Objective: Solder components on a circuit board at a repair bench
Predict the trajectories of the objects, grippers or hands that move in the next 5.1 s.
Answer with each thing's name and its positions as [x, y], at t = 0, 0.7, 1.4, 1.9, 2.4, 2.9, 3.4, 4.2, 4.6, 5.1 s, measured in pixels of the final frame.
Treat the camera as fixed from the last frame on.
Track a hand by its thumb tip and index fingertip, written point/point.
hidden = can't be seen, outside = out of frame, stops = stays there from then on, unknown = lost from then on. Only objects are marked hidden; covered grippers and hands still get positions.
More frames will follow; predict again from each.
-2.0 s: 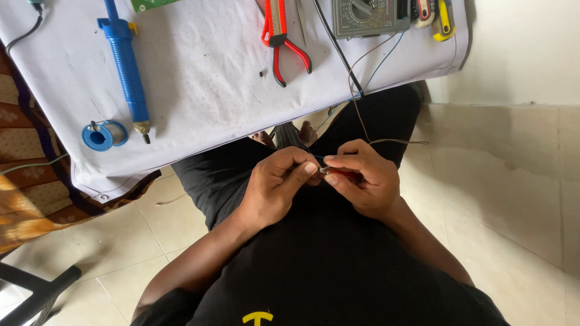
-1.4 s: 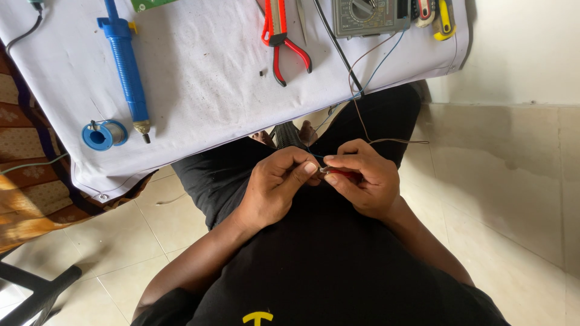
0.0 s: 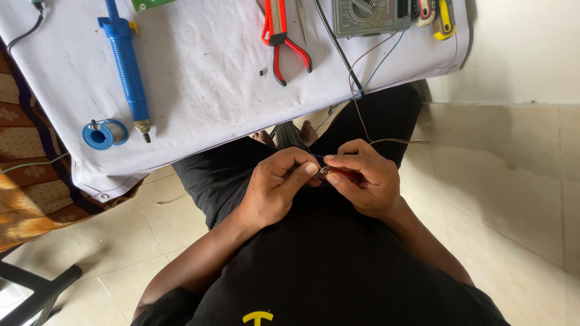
red and black multimeter probes: [345, 173] [353, 168] [357, 168] [361, 165] [349, 173] [348, 173] [349, 175] [347, 171] stops
small black electronic component: [321, 170] hidden hidden [236, 71] stops
small black electronic component: [262, 72] [262, 72] hidden hidden [314, 162] [325, 169] [325, 171] [323, 167] stops
left hand: [314, 165]/[321, 173] [231, 72]/[229, 76] [259, 76]/[261, 68] [287, 112]/[283, 105] [314, 171]/[308, 161] [323, 176]/[317, 167] [321, 177]/[315, 168] stops
right hand: [330, 175]/[329, 159] [337, 168]/[336, 153] [340, 168]/[338, 151] [342, 166]/[342, 148] [330, 175]/[330, 151] [336, 174]/[335, 157] [334, 176]/[334, 159] stops

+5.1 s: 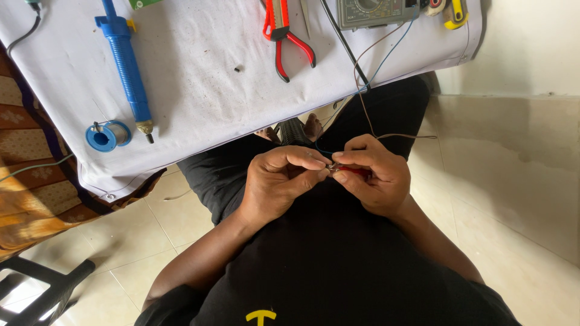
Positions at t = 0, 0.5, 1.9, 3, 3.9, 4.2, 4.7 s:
red and black multimeter probes: [353, 169] [353, 170] [375, 177] [376, 157] [406, 146] [410, 152] [406, 145]
small black electronic component: [328, 167] [328, 167] [340, 176] hidden hidden hidden hidden
multimeter selector dial: [367, 3] [367, 3] [367, 3] [367, 3] outside outside outside
left hand: [326, 173]/[320, 164] [326, 173]/[320, 164] [332, 177]/[337, 168] [233, 75]/[237, 67] outside outside outside
right hand: [338, 173]/[339, 158] [339, 174]/[339, 157] [345, 176]/[374, 151] [346, 154]/[366, 128] [385, 144]/[410, 118] [391, 149]/[415, 127] [387, 142]/[409, 120]

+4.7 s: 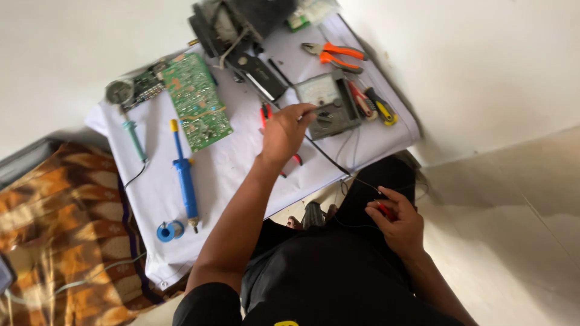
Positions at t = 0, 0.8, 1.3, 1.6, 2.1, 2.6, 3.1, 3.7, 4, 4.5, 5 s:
red and black multimeter probes: [384, 208] [374, 219] [401, 213] [397, 196] stops
large green and brown circuit board: [196, 101] [197, 100] [198, 115] [259, 132] [318, 212] [324, 208] [316, 198] [307, 196] stops
left hand: [314, 115]/[316, 106] [204, 140]/[193, 135] [207, 189]/[193, 175] [221, 217]/[208, 206] [253, 231]/[269, 230] [255, 212]/[262, 209] [261, 218]/[250, 200] [261, 221]/[254, 209] [260, 220]/[253, 209] stops
right hand: [367, 208]/[380, 188] [362, 210]/[364, 223] [385, 220]/[390, 205] [381, 202]/[366, 172] [416, 181]/[370, 165] [423, 190]/[384, 168] [414, 194]/[380, 170] [398, 191]/[366, 174] [404, 195]/[373, 172] [398, 194]/[373, 171] [402, 201]/[382, 175]

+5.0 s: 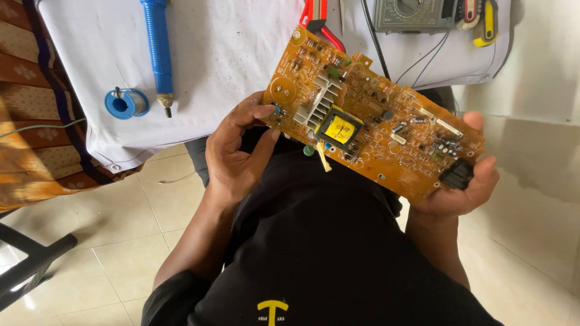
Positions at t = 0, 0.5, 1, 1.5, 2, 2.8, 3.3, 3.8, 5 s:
large green and brown circuit board: [370, 116] [370, 116] [359, 120] [371, 139] [369, 145] [338, 152] [329, 151] [324, 147] [228, 98]
left hand: [276, 130]/[268, 111] [275, 128]/[266, 111] [270, 128]/[261, 109] [271, 120]/[272, 90] [275, 120]/[279, 96] [308, 173]/[329, 158] [311, 171]/[319, 154] [303, 167]/[318, 137] [207, 126]/[203, 120]
right hand: [487, 161]/[469, 118] [483, 170]/[476, 124] [471, 173]/[458, 126] [474, 208]/[460, 122] [464, 226]/[453, 129] [389, 237]/[402, 160] [381, 237]/[397, 160] [372, 237]/[396, 137] [379, 145]/[379, 132]

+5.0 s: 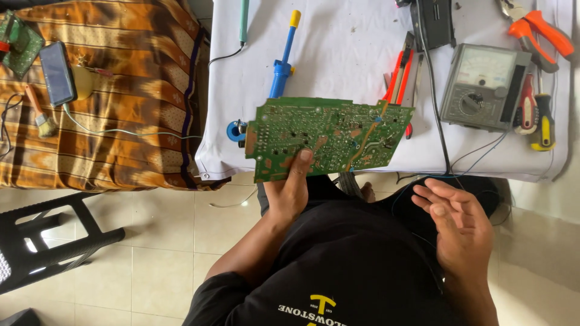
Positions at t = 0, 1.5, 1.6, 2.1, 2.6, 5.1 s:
large green and brown circuit board: [326, 139] [386, 190] [374, 186] [337, 176] [328, 165] [414, 188]
left hand: [306, 154]/[303, 150] [365, 199]/[379, 186] [360, 199]/[368, 184] [340, 193]/[332, 185] [331, 179]/[327, 176] [362, 152]/[378, 145]
right hand: [435, 205]/[436, 194] [391, 227]/[391, 211] [384, 223]/[384, 202] [358, 217]/[358, 180] [350, 226]/[351, 193] unknown

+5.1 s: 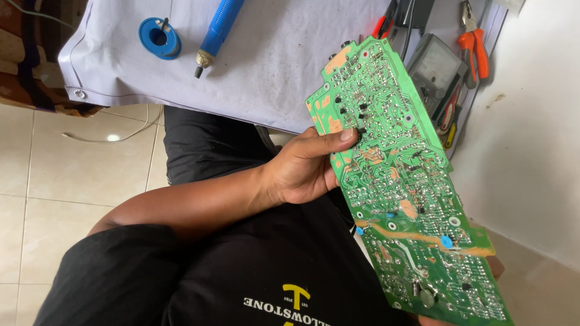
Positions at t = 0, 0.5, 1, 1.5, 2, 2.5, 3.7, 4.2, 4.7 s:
large green and brown circuit board: [403, 181] [405, 180] [402, 183] [386, 160] [332, 98] [318, 106] [304, 93] stops
left hand: [357, 129]/[372, 125] [358, 129]/[373, 128] [358, 133]/[373, 130] [331, 130]/[347, 114] [308, 85]/[312, 76] [351, 103]/[343, 93] outside outside outside

